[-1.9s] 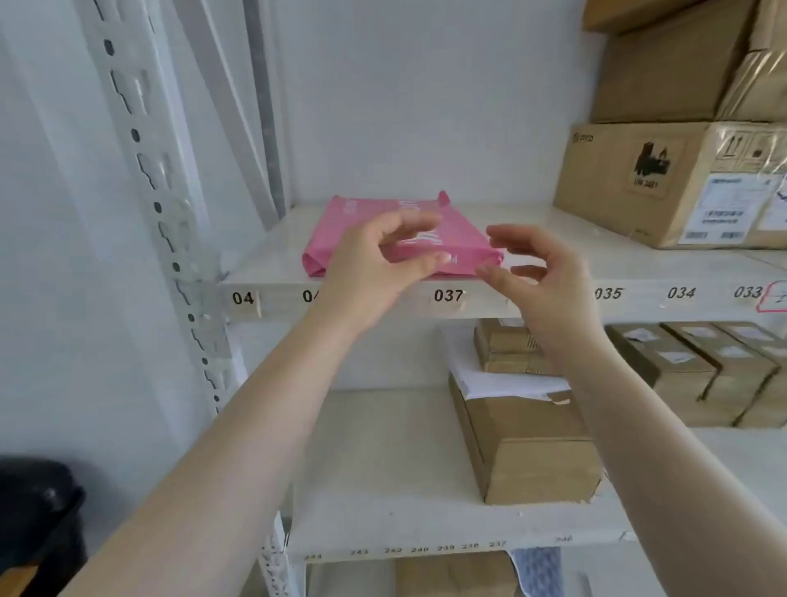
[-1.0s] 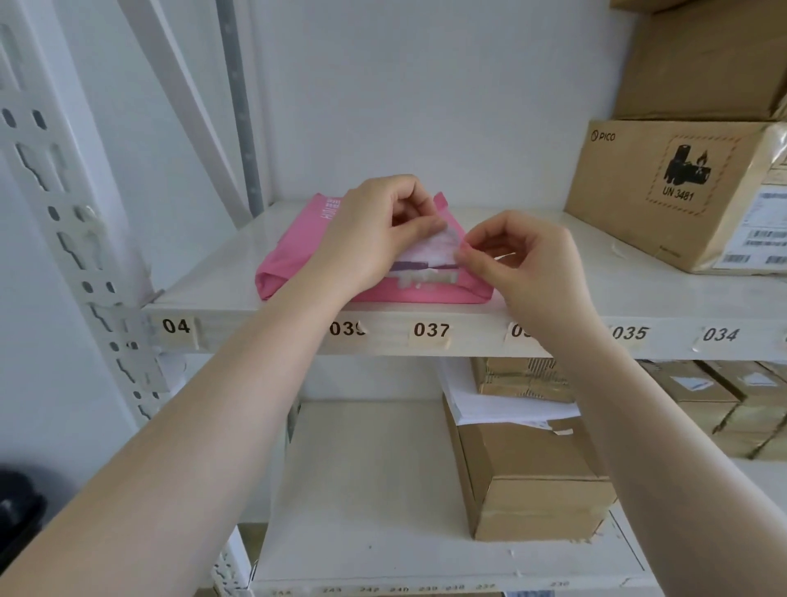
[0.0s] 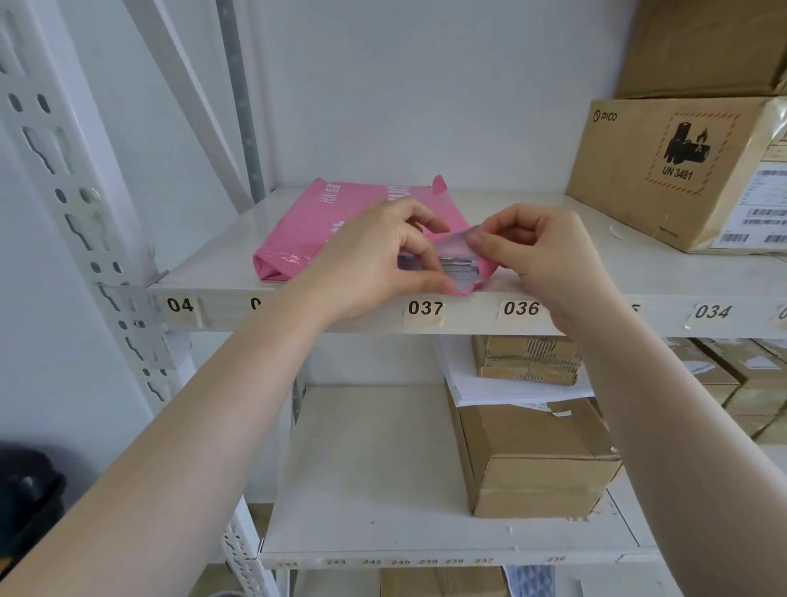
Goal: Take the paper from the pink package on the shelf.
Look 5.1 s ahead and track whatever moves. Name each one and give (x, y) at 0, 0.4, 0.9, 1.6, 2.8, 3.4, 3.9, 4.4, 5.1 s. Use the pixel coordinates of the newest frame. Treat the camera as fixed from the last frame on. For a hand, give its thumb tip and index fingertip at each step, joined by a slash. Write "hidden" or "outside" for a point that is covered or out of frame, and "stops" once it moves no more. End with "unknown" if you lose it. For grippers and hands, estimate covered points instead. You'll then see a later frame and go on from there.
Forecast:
pink plastic package: (371, 231) (371, 231) (343, 226) (335, 229) (360, 227) (365, 224) (366, 225) (369, 233) (369, 233)
stack of white paper: (453, 267) (453, 267) (453, 267) (453, 267) (355, 261) (362, 256) (362, 260) (372, 297) (345, 387)
left hand: (459, 290)/(447, 283) (422, 269)/(405, 238) (318, 265)/(307, 241) (319, 230)/(332, 230) (364, 255)/(355, 242) (374, 251)/(368, 247) (378, 245)/(368, 247) (361, 310)/(351, 317) (302, 400)/(307, 392)
right hand: (465, 240)/(476, 239) (461, 274)/(469, 250) (337, 234)/(343, 230) (336, 263)/(364, 204) (377, 256)/(414, 247) (380, 256)/(413, 247) (380, 256)/(409, 244) (432, 289)/(496, 244) (433, 453)/(422, 442)

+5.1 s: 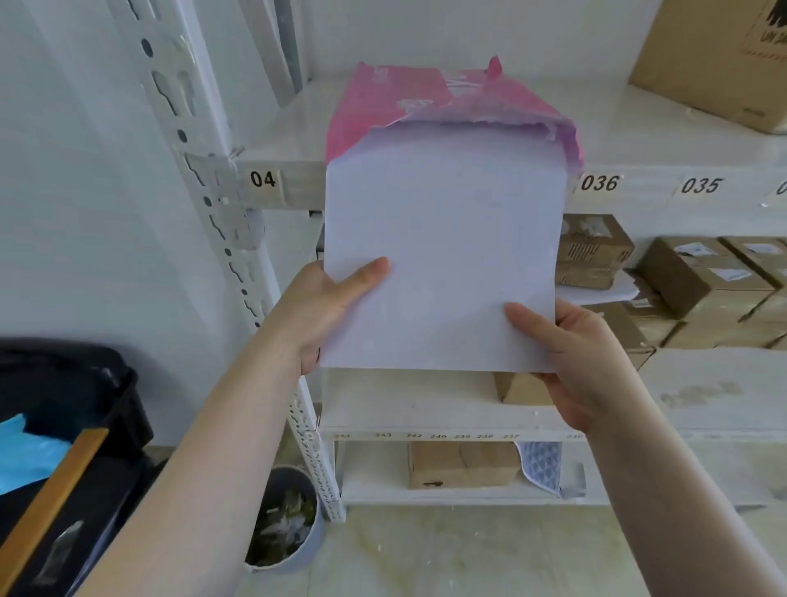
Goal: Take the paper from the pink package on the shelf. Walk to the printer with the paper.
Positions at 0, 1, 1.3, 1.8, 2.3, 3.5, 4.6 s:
stack of white paper: (443, 244) (570, 420) (777, 523) outside hidden hidden hidden
left hand: (392, 264)/(389, 264) (512, 436)/(519, 443) (693, 519)/(696, 524) outside outside unknown
right hand: (513, 311)/(499, 306) (611, 498)/(600, 507) outside outside unknown

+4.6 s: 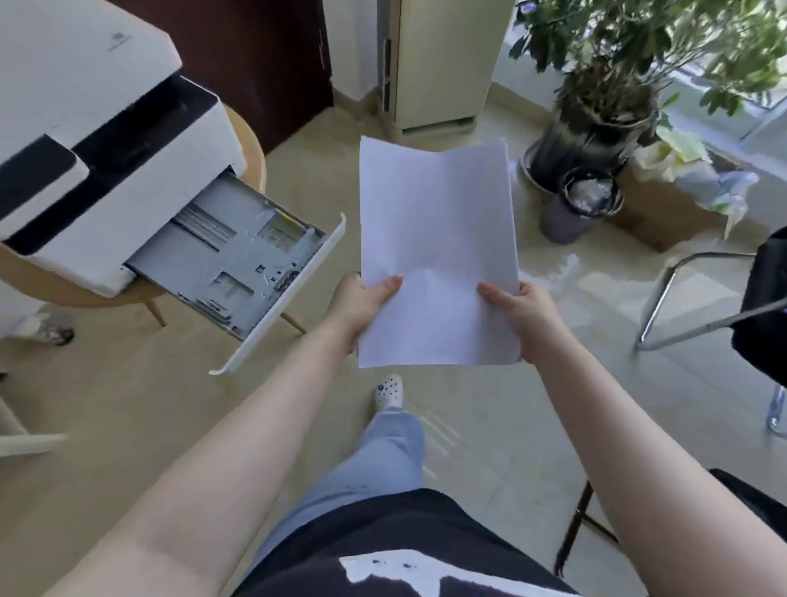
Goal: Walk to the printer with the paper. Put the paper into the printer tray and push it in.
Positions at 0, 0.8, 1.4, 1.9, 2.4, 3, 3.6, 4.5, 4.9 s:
stack of white paper: (439, 255) (349, 122) (265, 231) (232, 242) stops
left hand: (400, 278)/(400, 280) (333, 140)/(327, 154) (261, 249)/(263, 264) (209, 253)/(216, 290) (212, 272)/(209, 284) (213, 268)/(203, 285) (216, 278)/(197, 286) (190, 261)/(160, 275) (271, 279)/(180, 295)
right hand: (479, 286)/(481, 289) (387, 125)/(394, 128) (295, 209)/(304, 219) (264, 223)/(269, 223) (263, 224)/(267, 227) (263, 225)/(268, 228) (264, 223)/(273, 222) (240, 214)/(247, 192) (284, 268)/(270, 203)

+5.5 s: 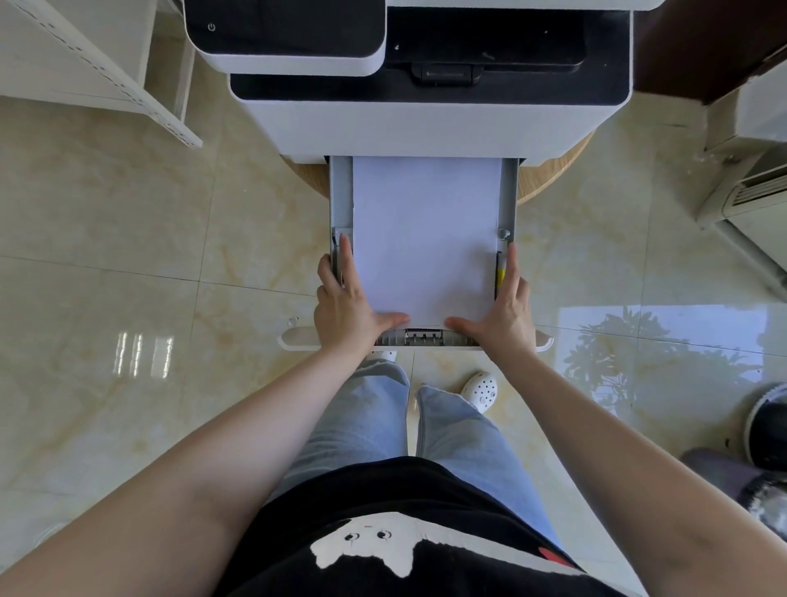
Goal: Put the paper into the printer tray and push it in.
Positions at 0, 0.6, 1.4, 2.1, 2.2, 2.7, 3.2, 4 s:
left hand: (411, 322)/(340, 239) (406, 330)/(355, 244) (415, 322)/(347, 239) (394, 320)/(335, 247) (392, 324)/(333, 247) (388, 254)/(320, 246) (349, 276)/(334, 269) (369, 284)/(339, 280)
right hand: (443, 324)/(516, 245) (449, 330)/(512, 250) (439, 323)/(517, 243) (453, 318)/(520, 255) (450, 321)/(521, 254) (458, 255)/(528, 239) (498, 282)/(517, 271) (481, 290)/(497, 285)

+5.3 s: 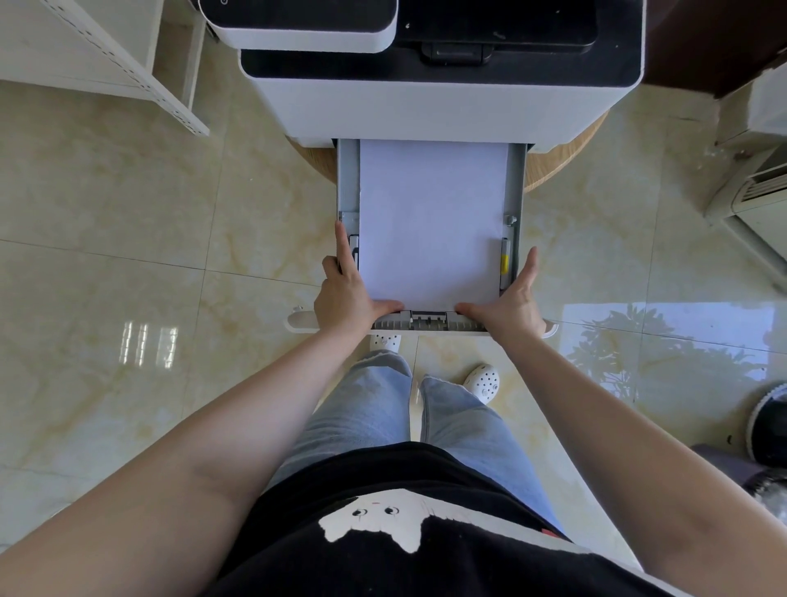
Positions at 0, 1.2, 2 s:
stack of white paper: (432, 224) (432, 213) (434, 148)
gray printer paper tray: (429, 238) (430, 228) (430, 156)
left hand: (404, 310)/(336, 226) (400, 304)/(400, 304) (399, 164)/(401, 177)
right hand: (456, 309)/(537, 249) (464, 303)/(457, 308) (455, 163)/(449, 178)

